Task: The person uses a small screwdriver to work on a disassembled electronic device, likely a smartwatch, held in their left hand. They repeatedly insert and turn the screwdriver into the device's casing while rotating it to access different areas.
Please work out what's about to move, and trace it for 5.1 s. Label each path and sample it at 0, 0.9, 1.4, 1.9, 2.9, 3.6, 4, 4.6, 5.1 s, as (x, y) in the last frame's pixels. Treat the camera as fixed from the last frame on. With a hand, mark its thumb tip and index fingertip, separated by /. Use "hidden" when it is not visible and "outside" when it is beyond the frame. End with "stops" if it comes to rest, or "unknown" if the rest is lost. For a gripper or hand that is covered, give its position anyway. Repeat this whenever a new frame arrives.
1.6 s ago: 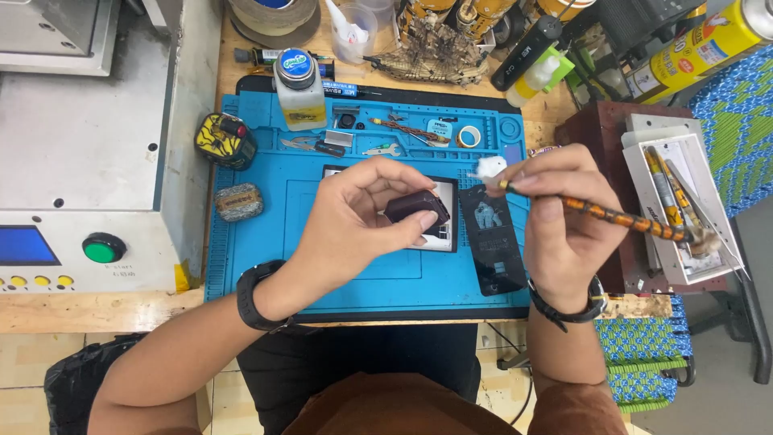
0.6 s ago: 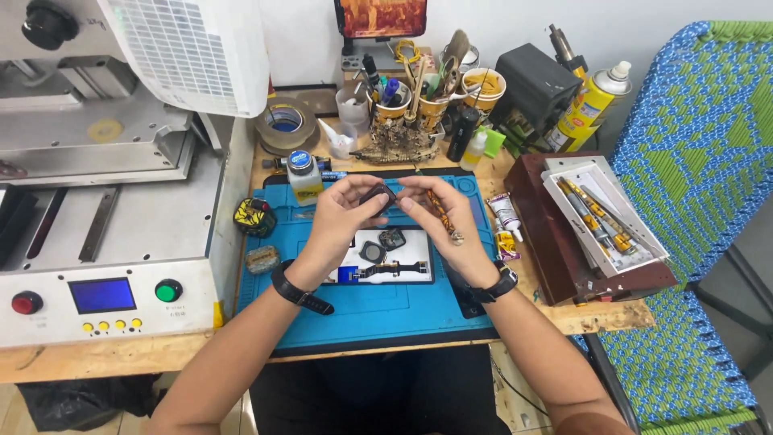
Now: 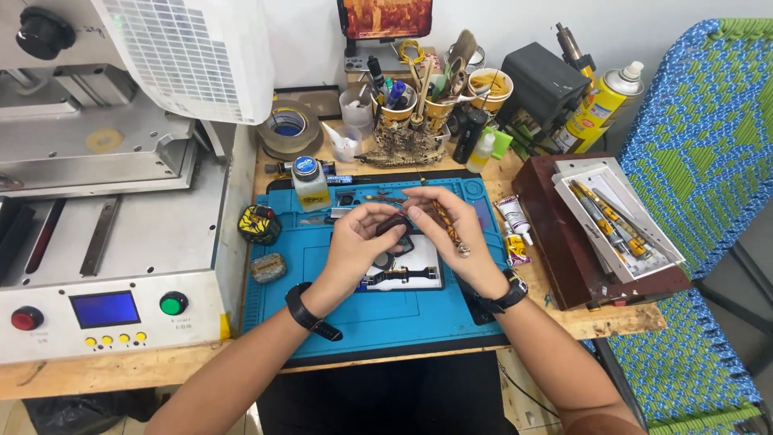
right hand: (409, 205)/(403, 189) (402, 224)/(399, 200) stops

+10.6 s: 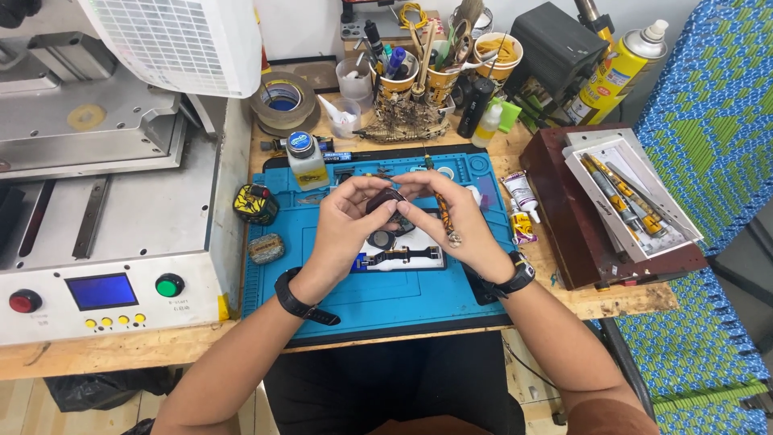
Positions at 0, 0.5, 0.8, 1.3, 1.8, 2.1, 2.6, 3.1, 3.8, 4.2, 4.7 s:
orange-and-black handled precision tool: (442, 208) (442, 206) (442, 207) (443, 208) (443, 209) (475, 205) (526, 270) (529, 251) (529, 253) (543, 212) (483, 179)
right hand: (396, 203)/(394, 175) (396, 203)/(394, 175) (396, 203)/(394, 176) (397, 203)/(394, 177) (397, 205)/(395, 176) (456, 176)/(437, 151) (501, 246)/(497, 240) (500, 248)/(492, 249) (497, 248)/(492, 248) (484, 208)/(484, 198) (449, 183)/(440, 185)

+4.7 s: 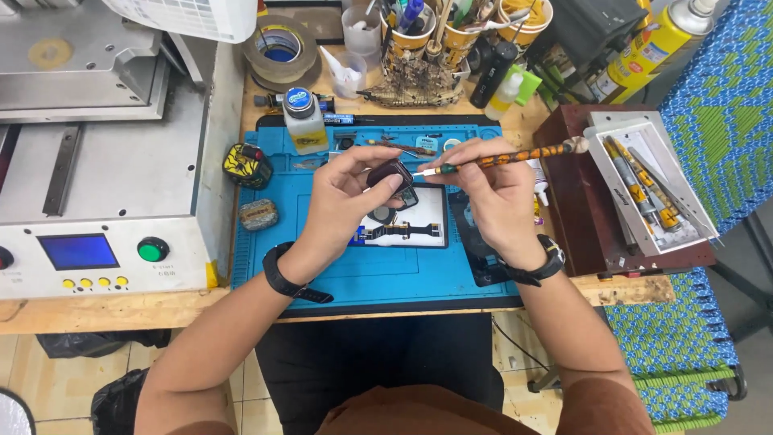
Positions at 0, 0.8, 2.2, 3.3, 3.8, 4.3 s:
orange-and-black handled precision tool: (505, 160) (499, 189) (495, 198) (465, 181) (453, 210) (454, 208)
left hand: (399, 179)/(398, 148) (399, 199)/(397, 164) (398, 193)/(396, 162) (396, 189)/(393, 158) (404, 196)/(400, 167) (404, 196)/(402, 168)
right hand: (466, 162)/(454, 162) (458, 190)/(451, 188) (446, 191)/(441, 188) (441, 175)/(421, 160) (414, 194)/(411, 173) (414, 192)/(412, 172)

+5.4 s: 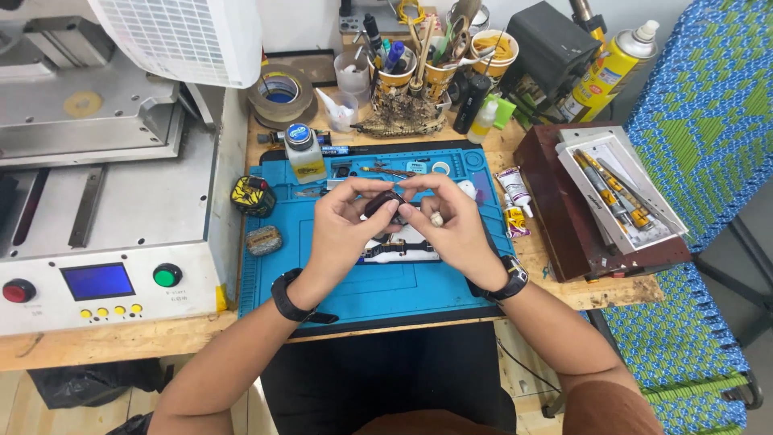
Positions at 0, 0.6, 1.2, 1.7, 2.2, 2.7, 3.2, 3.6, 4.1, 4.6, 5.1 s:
orange-and-black handled precision tool: (435, 216) (431, 204) stops

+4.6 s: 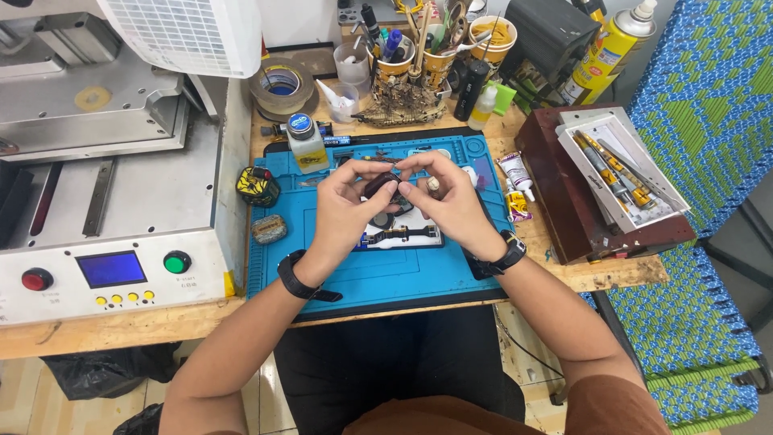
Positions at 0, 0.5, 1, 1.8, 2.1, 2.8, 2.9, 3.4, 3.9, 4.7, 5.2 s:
orange-and-black handled precision tool: (432, 184) (432, 184) (433, 184) (434, 186) (435, 187) (435, 186) (435, 186) (436, 186) (485, 158) (523, 250) (515, 248)
left hand: (397, 185)/(393, 165) (396, 185)/(392, 165) (397, 185)/(392, 165) (393, 186)/(391, 165) (394, 186)/(392, 165) (393, 187)/(393, 165) (394, 186)/(393, 164) (394, 186)/(393, 163) (391, 179)/(383, 147) (396, 182)/(391, 157) (399, 185)/(395, 160)
right hand: (402, 185)/(402, 165) (403, 186)/(402, 166) (403, 186)/(400, 166) (405, 186)/(403, 165) (405, 187)/(404, 165) (405, 187)/(403, 166) (406, 186)/(404, 165) (406, 185)/(404, 163) (468, 137)/(442, 133) (494, 232)/(489, 232) (485, 235)/(484, 234)

